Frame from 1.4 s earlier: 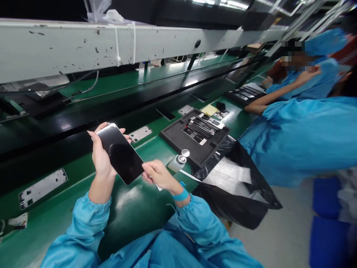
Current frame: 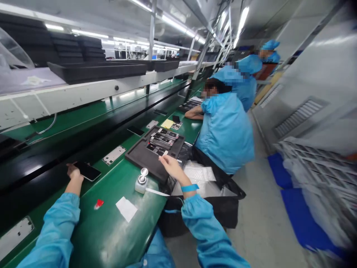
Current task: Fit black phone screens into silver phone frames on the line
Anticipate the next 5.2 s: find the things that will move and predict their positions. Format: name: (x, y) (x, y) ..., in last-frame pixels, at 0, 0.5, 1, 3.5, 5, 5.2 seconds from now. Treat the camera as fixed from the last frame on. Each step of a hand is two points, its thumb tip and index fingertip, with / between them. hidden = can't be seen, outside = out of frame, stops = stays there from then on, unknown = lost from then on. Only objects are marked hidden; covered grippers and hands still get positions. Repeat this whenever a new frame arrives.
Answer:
silver phone frame: (152, 124) (152, 124) (158, 123) (101, 181) (73, 227) (79, 219)
black phone screen with flex cable: (157, 150) (157, 150) (161, 153) (65, 171) (67, 180) (67, 185)
left hand: (81, 147)/(86, 148) (121, 131)/(115, 128) (162, 125)/(153, 118) (60, 199)/(84, 169) outside/(59, 181) outside/(59, 176)
right hand: (151, 164)/(152, 158) (159, 156)/(161, 151) (163, 163)/(160, 155) (73, 169)/(77, 157) (88, 191)/(73, 201) (74, 204)/(78, 206)

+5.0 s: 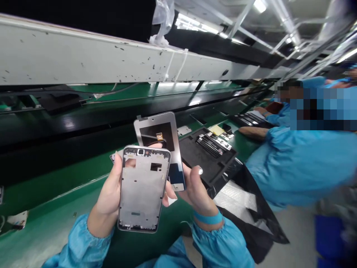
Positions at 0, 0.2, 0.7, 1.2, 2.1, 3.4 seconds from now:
silver phone frame: (143, 189) (143, 185) (133, 166) (130, 160) (129, 160) (161, 190)
black phone screen with flex cable: (163, 147) (169, 152) (201, 156) (167, 175) (156, 170) (161, 193)
left hand: (118, 149)/(165, 146) (119, 143)/(158, 141) (103, 138)/(139, 129) (103, 139)/(128, 126) (116, 146)/(117, 128) (154, 155)/(167, 158)
right hand: (186, 166)/(156, 168) (175, 173)/(166, 175) (202, 182)/(183, 164) (173, 208)/(166, 172) (158, 201)/(154, 163) (173, 158)/(167, 177)

